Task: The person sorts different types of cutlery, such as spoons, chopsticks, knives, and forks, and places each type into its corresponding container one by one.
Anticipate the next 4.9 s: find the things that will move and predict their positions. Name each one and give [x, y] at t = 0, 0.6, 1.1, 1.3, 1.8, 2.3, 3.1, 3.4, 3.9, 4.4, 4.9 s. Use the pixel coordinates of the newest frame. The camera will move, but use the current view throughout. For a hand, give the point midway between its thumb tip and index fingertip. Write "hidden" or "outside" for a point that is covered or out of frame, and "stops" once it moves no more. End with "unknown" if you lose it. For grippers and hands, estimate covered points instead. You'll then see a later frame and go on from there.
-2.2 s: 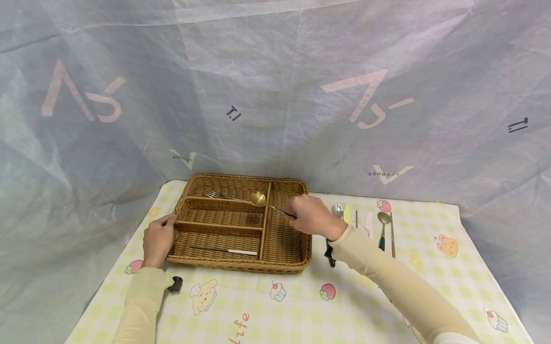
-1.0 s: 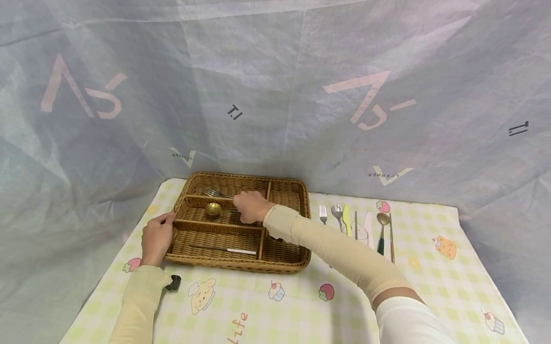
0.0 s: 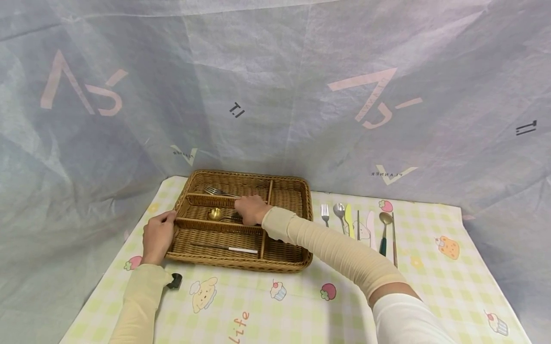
metal chopstick: [394, 239] [394, 239] [394, 239] [394, 239] [394, 239] [394, 239] [396, 240] [396, 240] [401, 241] [406, 252] [410, 259]
right hand: [244, 217] [255, 213] [290, 222] [311, 230] [352, 257] [398, 247] [398, 249] [399, 249] [405, 256] [410, 265] [413, 275]

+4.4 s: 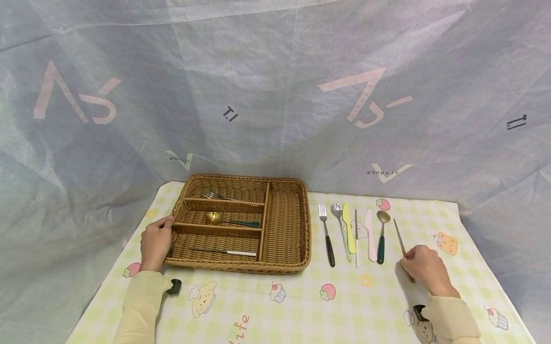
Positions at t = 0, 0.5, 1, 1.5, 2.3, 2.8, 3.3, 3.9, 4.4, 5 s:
metal chopstick: [403, 249] [406, 256] [409, 263] [405, 265] [390, 257] [373, 245] [350, 238] [309, 227] [269, 222] [232, 236]
right hand: [408, 262] [411, 273] [415, 283] [413, 287] [399, 275] [383, 263] [360, 252] [322, 240] [289, 232] [256, 232]

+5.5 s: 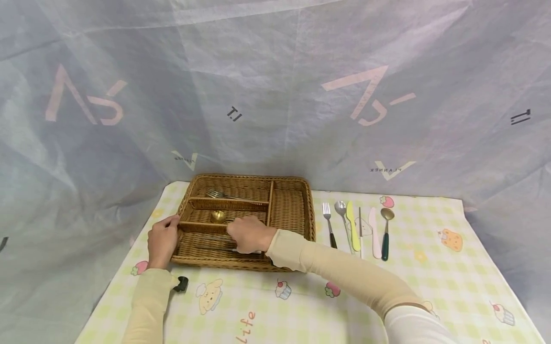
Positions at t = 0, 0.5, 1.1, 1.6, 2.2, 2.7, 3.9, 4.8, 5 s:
right hand: [237, 246] [238, 248] [241, 248] [246, 247] [287, 248] [339, 258] [389, 233] [389, 244] [391, 246]

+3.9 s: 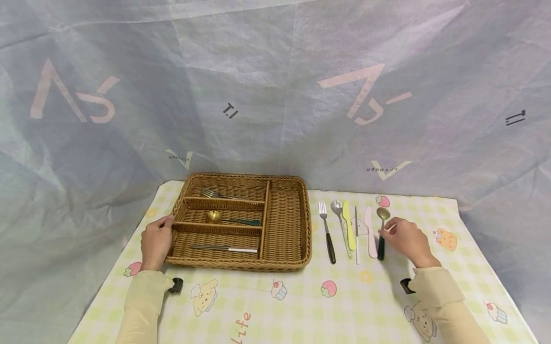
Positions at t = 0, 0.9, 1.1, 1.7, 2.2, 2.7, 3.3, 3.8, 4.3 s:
dull gold oval spoon with green handle: [382, 233] [383, 235] [385, 236] [391, 244] [394, 251] [395, 257] [387, 260] [384, 262] [377, 258]
right hand: [384, 233] [384, 244] [386, 246] [394, 253] [398, 262] [397, 269] [391, 271] [386, 273] [380, 270]

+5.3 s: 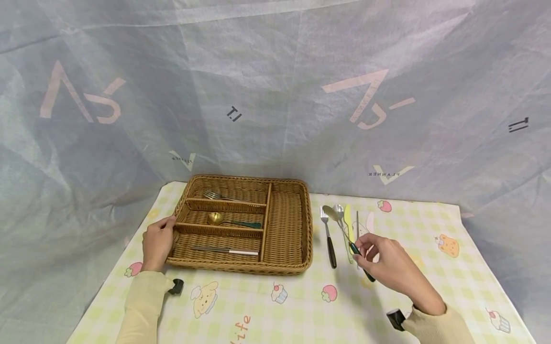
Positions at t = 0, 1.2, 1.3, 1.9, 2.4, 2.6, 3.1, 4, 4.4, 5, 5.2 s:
dull gold oval spoon with green handle: [350, 243] [280, 210] [275, 209] [238, 213] [231, 219] [232, 220] stops
right hand: [355, 255] [287, 216] [283, 216] [251, 212] [241, 221] [242, 224] [246, 220] [333, 251] [369, 261] [374, 245] [375, 247]

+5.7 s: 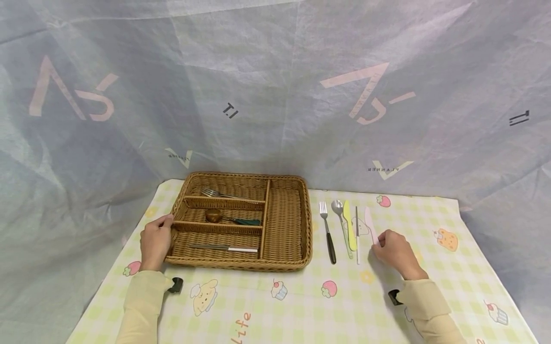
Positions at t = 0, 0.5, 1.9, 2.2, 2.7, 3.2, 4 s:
pink plastic knife: [373, 231] [374, 233] [377, 245] [378, 242] [364, 230] [331, 219] [290, 218]
right hand: [379, 245] [380, 247] [383, 256] [381, 253] [368, 245] [335, 235] [297, 230]

